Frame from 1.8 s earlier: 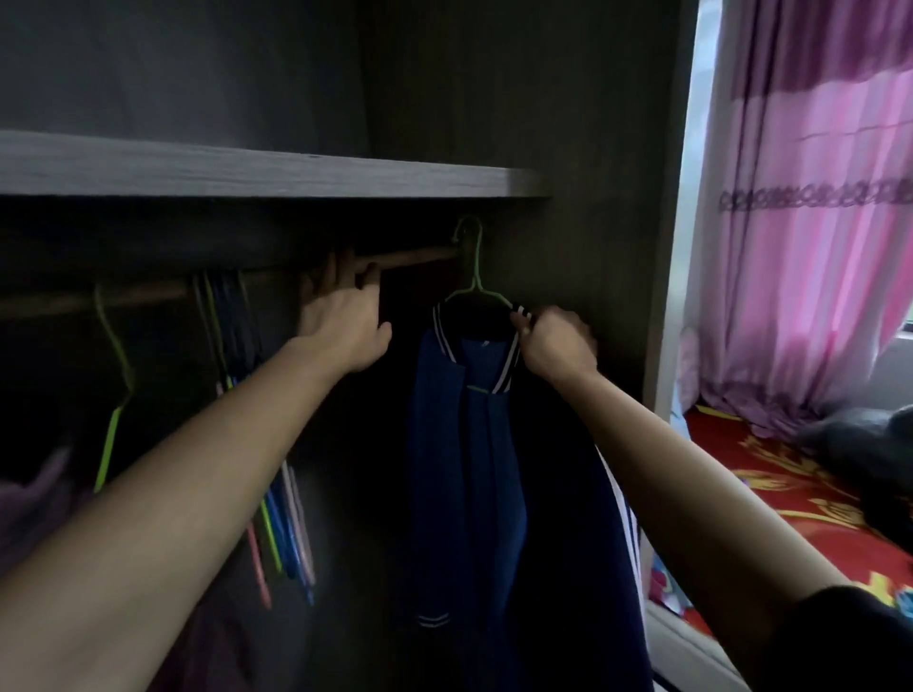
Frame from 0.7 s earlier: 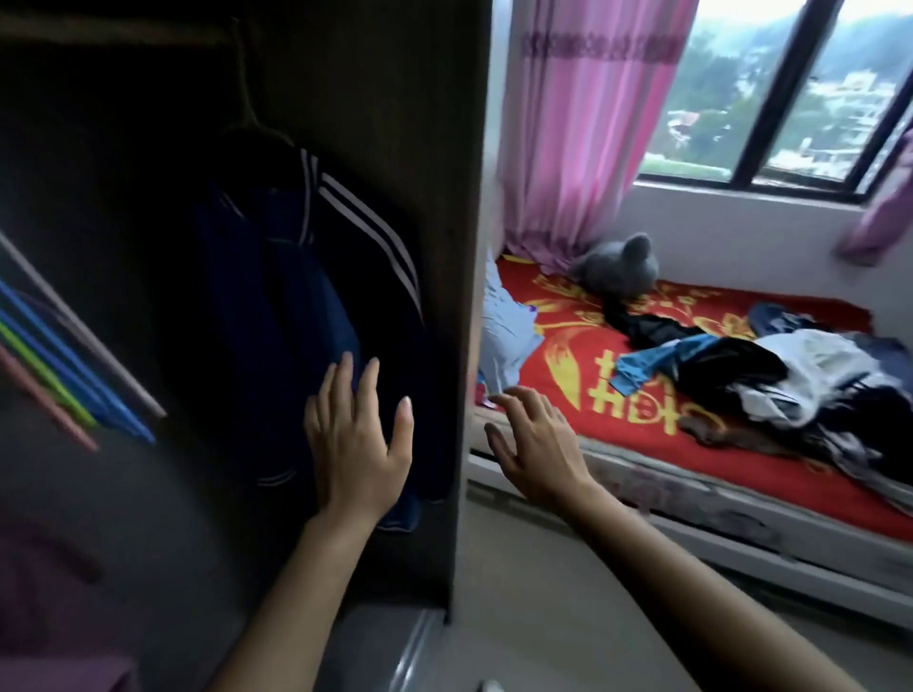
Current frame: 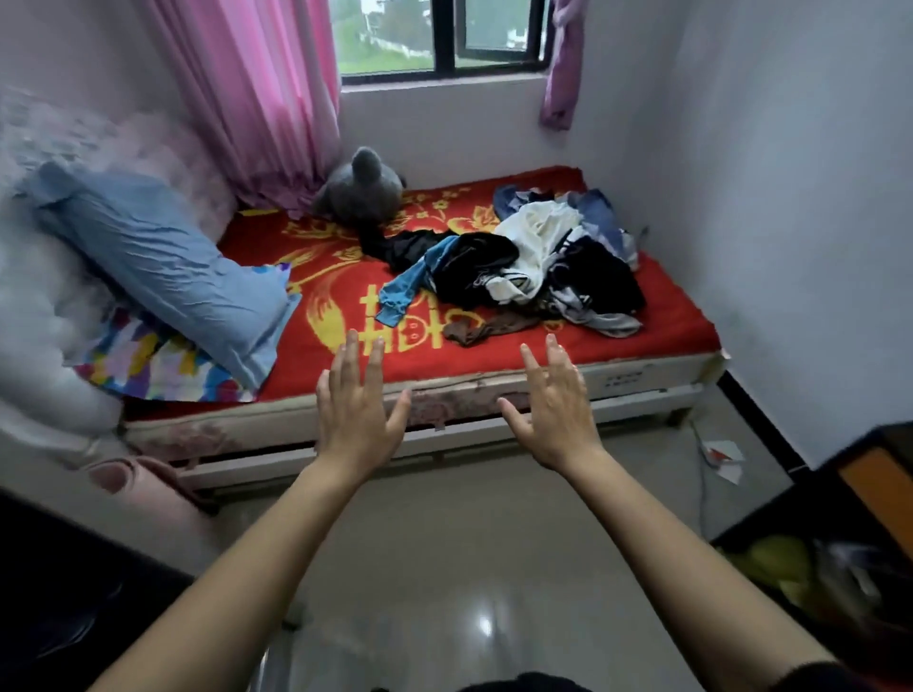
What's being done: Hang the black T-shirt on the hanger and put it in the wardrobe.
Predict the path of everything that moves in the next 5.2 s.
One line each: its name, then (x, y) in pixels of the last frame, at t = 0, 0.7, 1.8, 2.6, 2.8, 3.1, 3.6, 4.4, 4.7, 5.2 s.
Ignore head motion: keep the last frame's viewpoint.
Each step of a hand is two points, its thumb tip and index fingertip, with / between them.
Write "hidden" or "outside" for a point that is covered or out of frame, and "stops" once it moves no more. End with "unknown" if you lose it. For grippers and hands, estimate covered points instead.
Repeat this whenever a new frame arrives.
black and teal ATTACK T-shirt: (445, 271) (445, 271) (475, 256) (453, 305) (455, 321) (457, 326) (434, 343) (420, 348) (421, 355) (425, 343)
left hand: (408, 394)/(377, 342) (495, 289)/(479, 259) (474, 263)/(463, 245) (446, 325)/(444, 330) (436, 306)/(439, 322) (434, 313)/(434, 313) (378, 344)/(379, 352) (398, 315)/(386, 319) (426, 332)/(420, 332) (381, 313)/(379, 319)
right hand: (501, 402)/(529, 347) (582, 303)/(602, 268) (519, 284)/(519, 269) (494, 299)/(489, 288) (502, 330)/(489, 332) (496, 343)/(494, 346) (477, 342)/(474, 338) (447, 337)/(435, 331) (446, 363)/(433, 358) (454, 302)/(458, 308)

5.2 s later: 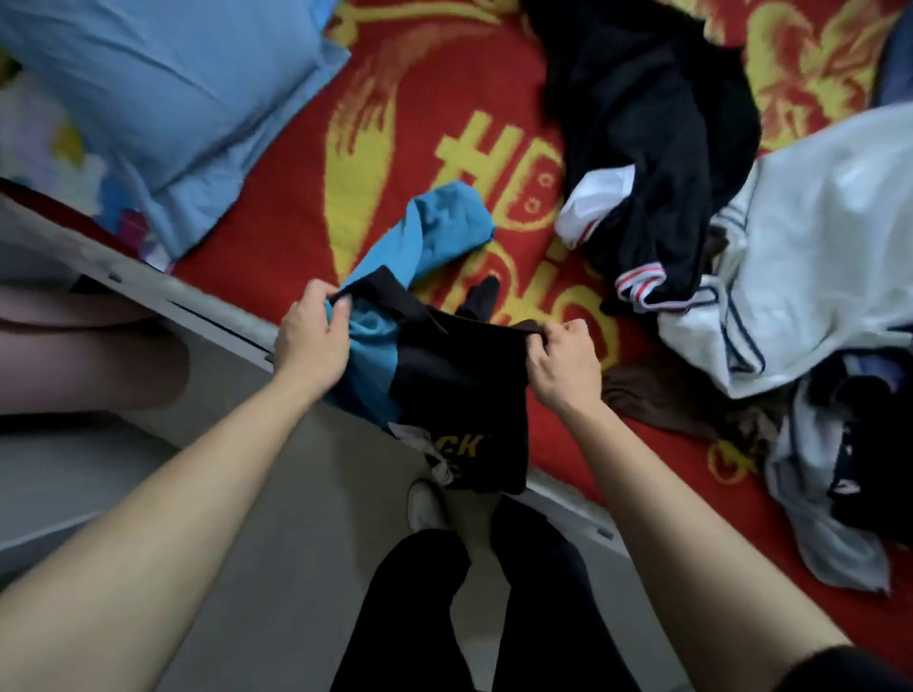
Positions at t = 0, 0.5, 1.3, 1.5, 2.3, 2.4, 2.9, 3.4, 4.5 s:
black and teal ATTACK T-shirt: (428, 371) (396, 334) hidden hidden hidden hidden hidden hidden hidden
left hand: (340, 296)/(334, 299) (182, 429)/(238, 354) unknown
right hand: (536, 334)/(536, 346) outside unknown

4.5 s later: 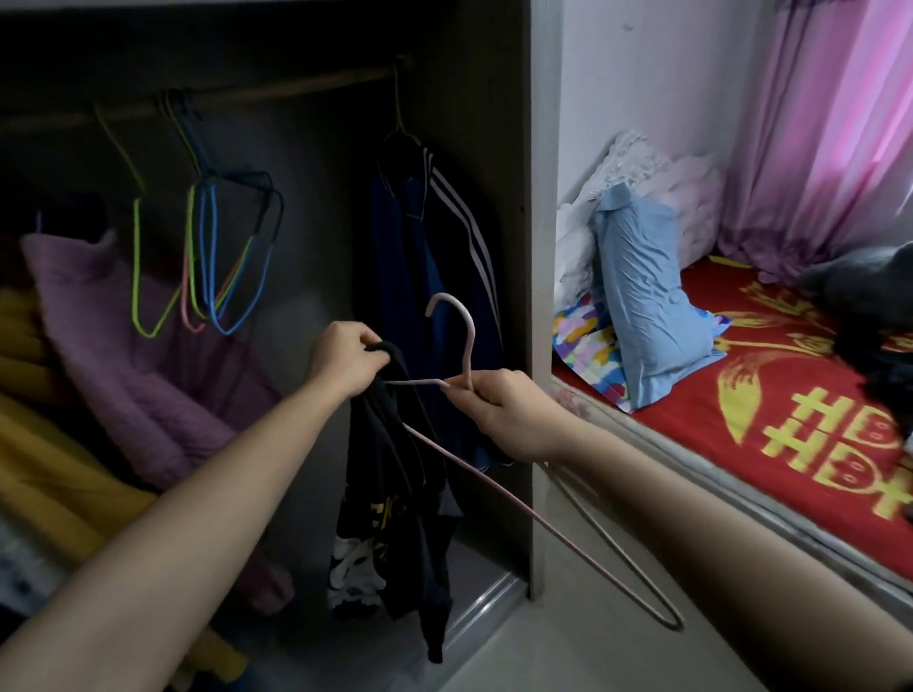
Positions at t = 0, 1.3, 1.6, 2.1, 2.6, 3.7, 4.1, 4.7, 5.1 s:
black and teal ATTACK T-shirt: (392, 499) (361, 443) (355, 429) (380, 438) (387, 461) (381, 398) (405, 344) (410, 315) (427, 302)
pale pink hanger: (478, 421) (403, 258) (312, 240) (289, 259) (379, 296) (349, 218) (354, 182) (359, 151) (380, 134)
bunch of colorful empty hangers: (217, 243) (217, 243) (217, 243) (217, 243) (217, 243) (217, 243) (219, 240) (206, 254) (195, 244)
left hand: (384, 356)/(384, 351) (317, 201)/(312, 246) (238, 228)/(220, 273) (238, 260)/(209, 307) (319, 282)/(280, 314) (292, 277)/(298, 272) (308, 232)/(286, 198) (237, 226)/(242, 223) (224, 230)/(224, 225)
right hand: (451, 385)/(449, 404) (446, 436)/(462, 429) (502, 388)/(510, 368) (517, 366)/(536, 308) (462, 331)/(473, 319) (406, 219)/(415, 231) (394, 179)/(406, 187) (397, 149)/(405, 160) (415, 135)/(419, 141)

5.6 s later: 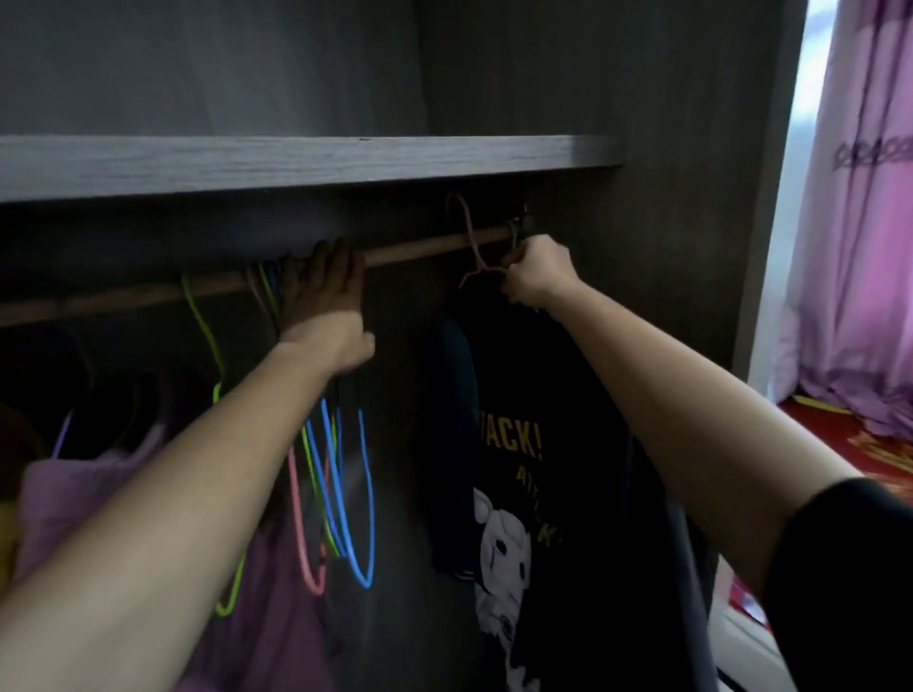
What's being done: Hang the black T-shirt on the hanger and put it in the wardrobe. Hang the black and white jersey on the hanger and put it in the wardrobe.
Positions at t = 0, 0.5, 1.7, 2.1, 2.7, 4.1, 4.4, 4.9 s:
black and teal ATTACK T-shirt: (521, 457) (499, 464) stops
pale pink hanger: (481, 268) (468, 308) stops
bunch of colorful empty hangers: (325, 457) (307, 454) stops
left hand: (368, 335)/(353, 249) (366, 315)/(354, 295) outside outside outside outside outside outside
right hand: (511, 274)/(511, 278) (506, 333)/(507, 319) unknown

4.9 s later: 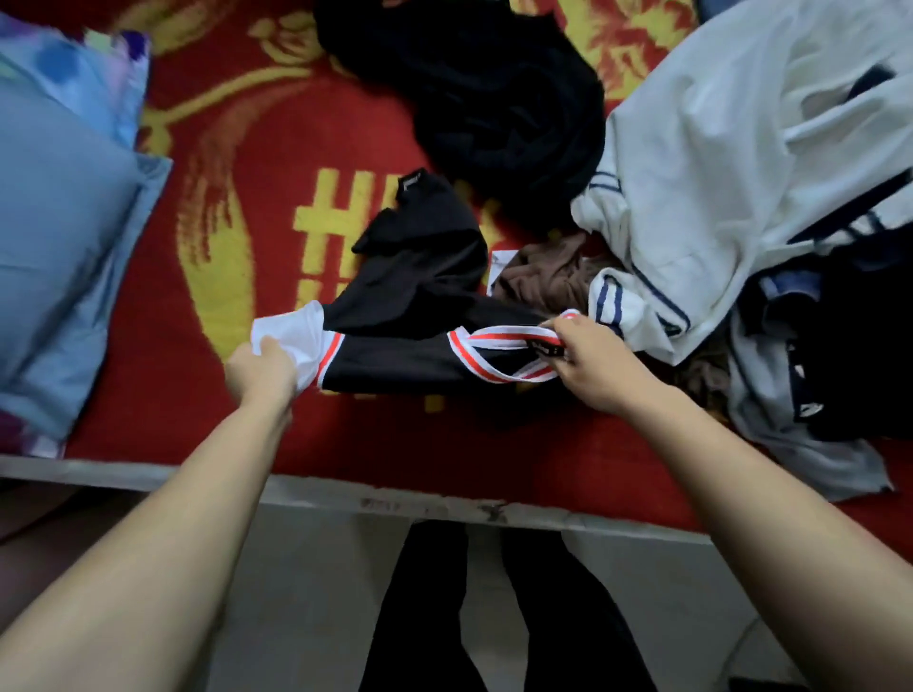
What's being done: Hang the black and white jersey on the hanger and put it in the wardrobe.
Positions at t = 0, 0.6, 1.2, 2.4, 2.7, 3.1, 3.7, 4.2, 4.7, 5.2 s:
black and white number 23 jersey: (428, 321) (519, 284) (219, 538) hidden hidden hidden hidden outside hidden hidden
left hand: (264, 343)/(272, 356) (273, 70)/(255, 59) unknown

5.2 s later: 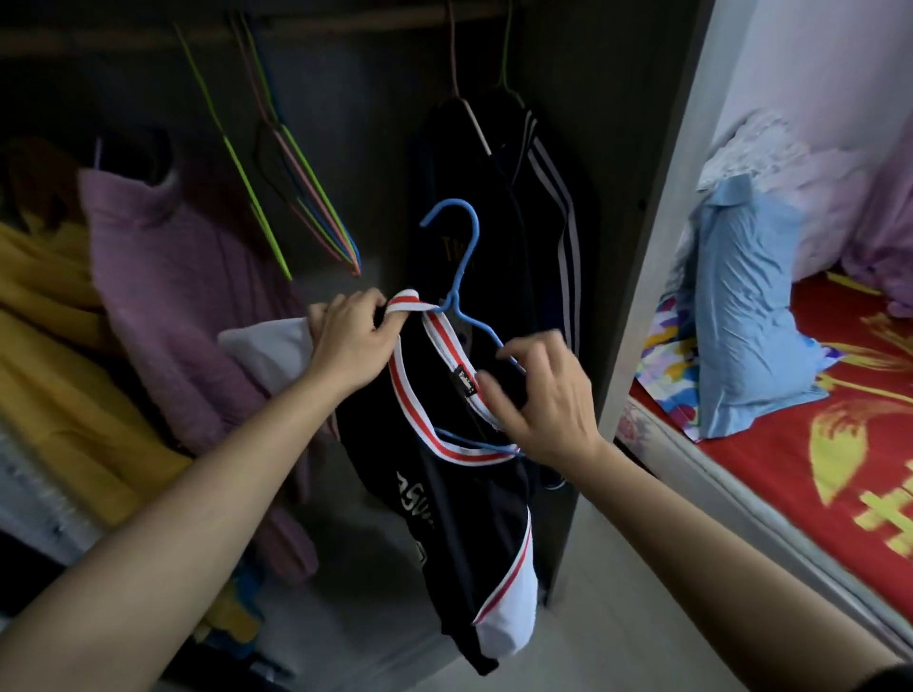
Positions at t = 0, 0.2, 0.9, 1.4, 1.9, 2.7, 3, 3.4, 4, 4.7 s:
black and white number 23 jersey: (435, 478) (408, 467) (391, 415) (432, 482) (510, 455) (486, 432) (518, 440) (558, 426) (436, 281) (404, 328)
blue wire hanger: (454, 321) (436, 303) (393, 256) (411, 302) (495, 301) (493, 225) (494, 208) (482, 190) (391, 55) (353, 89)
bunch of colorful empty hangers: (311, 193) (311, 193) (311, 193) (311, 193) (311, 193) (311, 193) (311, 193) (329, 215) (313, 216) (310, 185)
left hand: (402, 297)/(383, 318) (384, 273)/(360, 295) (374, 255)/(314, 260) (382, 298)/(338, 302) (392, 277)/(401, 293) (362, 252)/(372, 255) (355, 240)/(335, 267) (366, 158)/(343, 174) (304, 129)/(268, 42) (351, 144)/(333, 85)
right hand: (485, 367)/(504, 350) (452, 462)/(451, 440) (490, 470)/(496, 453) (531, 378)/(537, 378) (534, 315)/(540, 312) (532, 237)/(533, 253) (537, 214)/(544, 231) (515, 193)/(521, 207) (425, 76)/(422, 63) (467, 169)/(479, 138)

